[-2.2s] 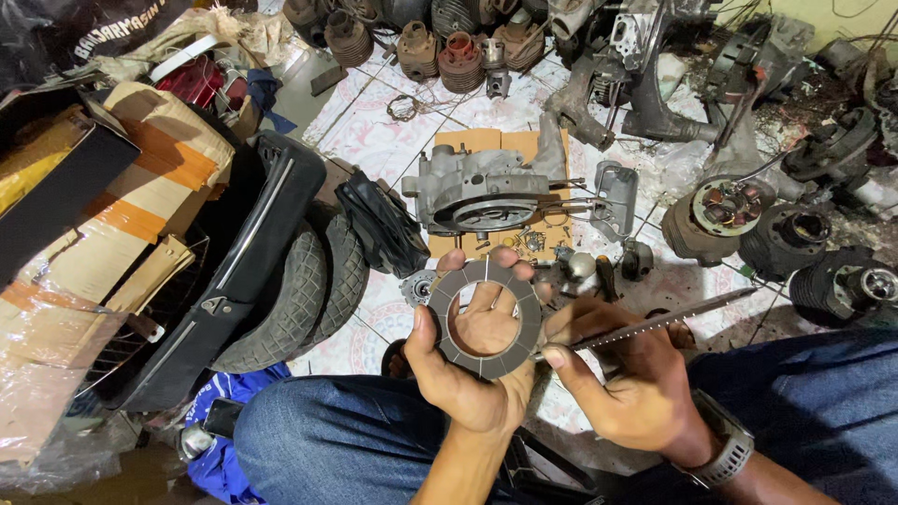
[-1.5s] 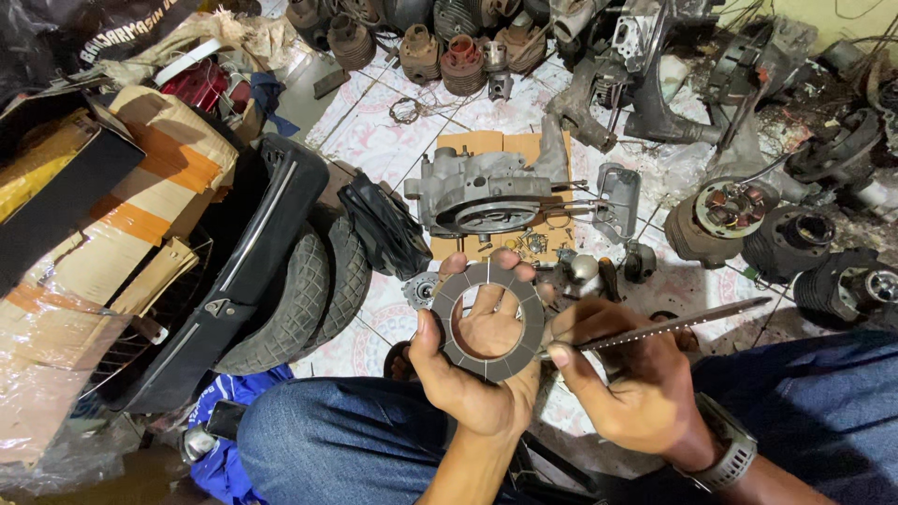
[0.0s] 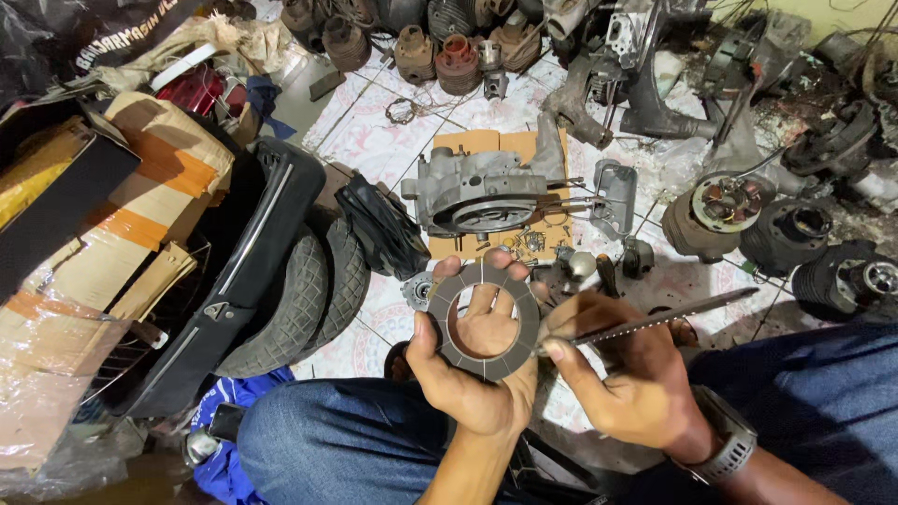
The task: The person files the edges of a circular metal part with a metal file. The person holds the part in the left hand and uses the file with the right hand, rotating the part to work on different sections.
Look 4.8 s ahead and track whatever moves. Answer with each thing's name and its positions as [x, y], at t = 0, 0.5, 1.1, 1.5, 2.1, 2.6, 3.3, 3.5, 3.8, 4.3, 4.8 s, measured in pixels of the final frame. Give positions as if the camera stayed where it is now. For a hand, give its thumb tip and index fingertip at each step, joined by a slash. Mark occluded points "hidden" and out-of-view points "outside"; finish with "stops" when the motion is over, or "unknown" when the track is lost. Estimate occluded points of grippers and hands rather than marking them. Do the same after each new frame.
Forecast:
grey grooved clutch plate ring: [484, 321] [483, 323] [485, 323] [484, 324] [487, 325] [485, 328] [490, 318] [515, 317] [551, 312] [573, 337] [581, 343]
long thin serrated metal file: [648, 321] [645, 323] [643, 315] [646, 329] [649, 325] [668, 312] [667, 331] [685, 316] [728, 303] [767, 290] [777, 306]
left hand: [420, 326]/[457, 277] [422, 329]/[458, 277] [423, 328]/[459, 277] [421, 329]/[461, 277] [425, 327]/[461, 279] [414, 331]/[456, 278] [420, 347]/[435, 277] [439, 356]/[458, 280] [505, 322]/[492, 282] [550, 314]/[572, 292] [545, 325]/[561, 311]
right hand: [550, 349]/[548, 351] [549, 352]/[553, 352] [551, 348]/[547, 352] [548, 355]/[550, 357] [553, 351]/[549, 350] [576, 350]/[578, 339] [567, 341]/[555, 317] [580, 321]/[570, 318] [615, 300]/[600, 308] [651, 280]/[631, 271] [667, 306]/[645, 290]

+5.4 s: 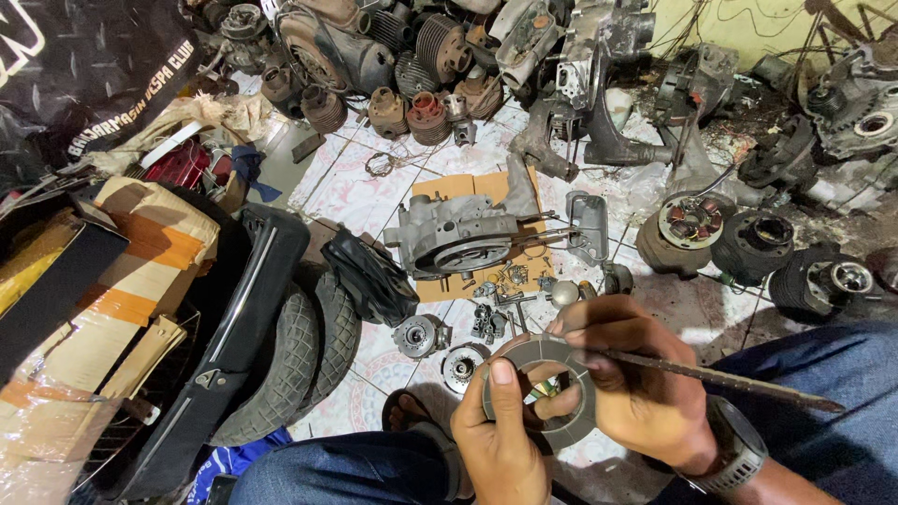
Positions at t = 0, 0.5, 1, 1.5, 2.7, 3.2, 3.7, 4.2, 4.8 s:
long thin serrated metal file: [702, 375] [689, 398] [688, 400] [680, 387] [684, 397] [678, 396] [676, 393] [677, 392] [672, 399]
left hand: [499, 373]/[532, 353] [503, 374]/[533, 354] [502, 374]/[534, 360] [501, 375]/[536, 365] [503, 375]/[543, 374] [498, 378]/[536, 368] [501, 374]/[536, 367] [505, 375]/[545, 378] [502, 376]/[536, 367]
right hand: [594, 362]/[578, 352] [590, 361]/[569, 358] [588, 361]/[570, 360] [579, 354]/[567, 358] [587, 353]/[568, 359] [580, 352]/[563, 363] stops

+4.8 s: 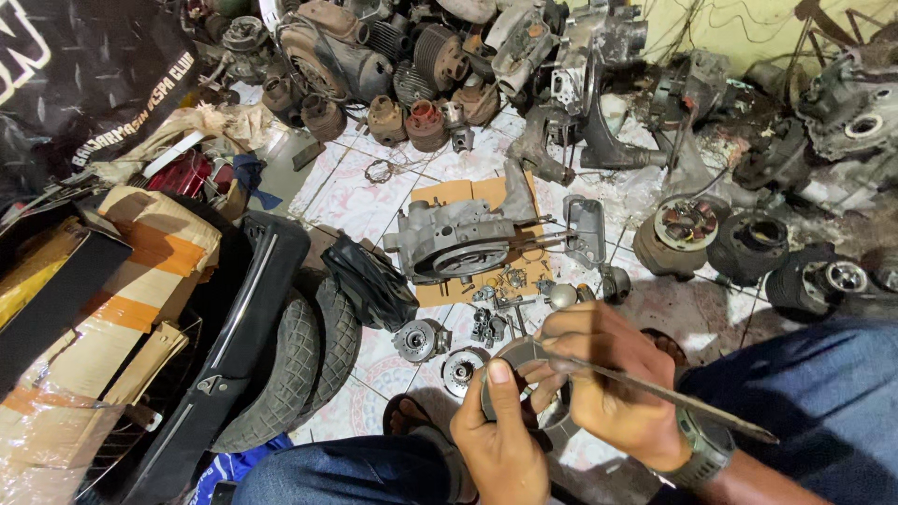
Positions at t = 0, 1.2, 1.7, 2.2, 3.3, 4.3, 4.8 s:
grey grooved clutch plate ring: [535, 393] [529, 393] [533, 392] [534, 392] [533, 393] [517, 383] [518, 378]
long thin serrated metal file: [659, 391] [659, 386] [653, 399] [653, 395] [652, 388] [659, 323] [616, 377]
left hand: [497, 375]/[531, 366] [492, 375]/[529, 370] [496, 372]/[526, 360] [497, 372]/[533, 365] [497, 372]/[531, 367] [469, 369]/[500, 344] [496, 350]/[503, 344]
right hand: [569, 352]/[554, 360] [569, 348]/[553, 360] [570, 350]/[551, 364] [577, 346]/[550, 361] [571, 349]/[546, 361] [591, 315]/[563, 307] [537, 354]/[537, 358]

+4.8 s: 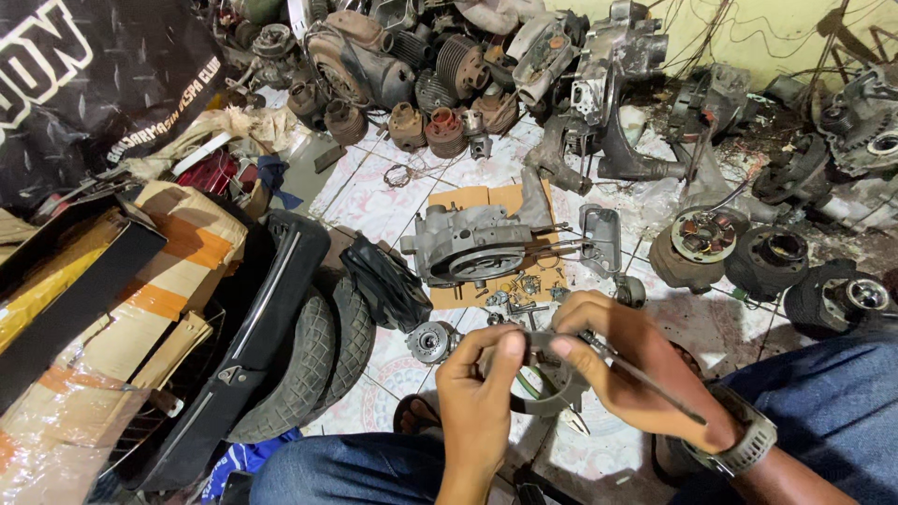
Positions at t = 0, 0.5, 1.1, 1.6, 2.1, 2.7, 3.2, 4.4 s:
grey grooved clutch plate ring: [537, 373] [538, 365] [558, 386] [561, 393] stops
long thin serrated metal file: [636, 373] [680, 343] [705, 335] [701, 348] [692, 344] stops
left hand: [518, 345]/[523, 341] [506, 342]/[544, 345] [541, 365]/[559, 363] [546, 368]/[567, 367] stops
right hand: [559, 349]/[558, 354] [599, 312]/[583, 324] [609, 349]/[597, 336] [602, 358]/[590, 345] [597, 347]/[587, 341] [595, 342]/[583, 352] stops

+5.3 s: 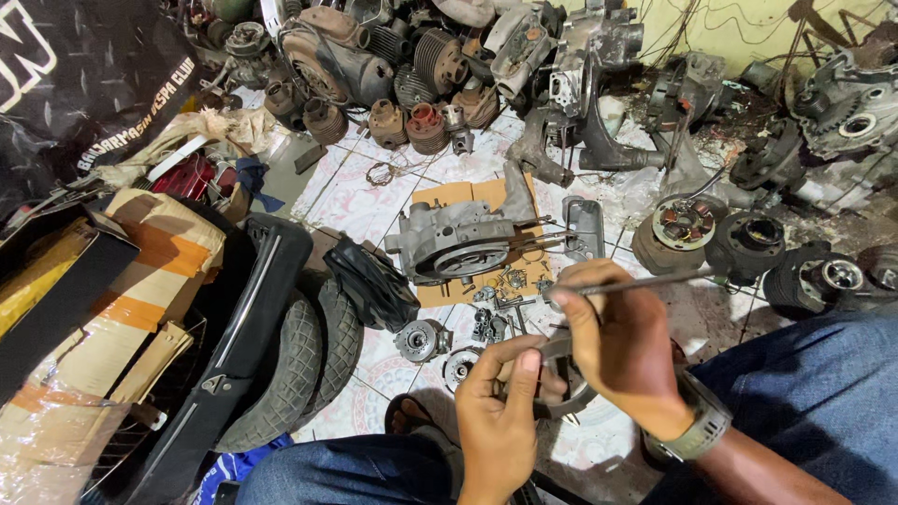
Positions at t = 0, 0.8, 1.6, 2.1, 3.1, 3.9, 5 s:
long thin serrated metal file: [634, 283] [660, 295] [656, 322] [650, 322] [650, 323] [640, 332] [635, 332]
right hand: [562, 301]/[563, 298] [574, 320]/[573, 314] [566, 336]/[561, 331] [569, 335]/[565, 328] [562, 329]/[554, 337] [558, 334]/[549, 349] [554, 333]/[543, 355]

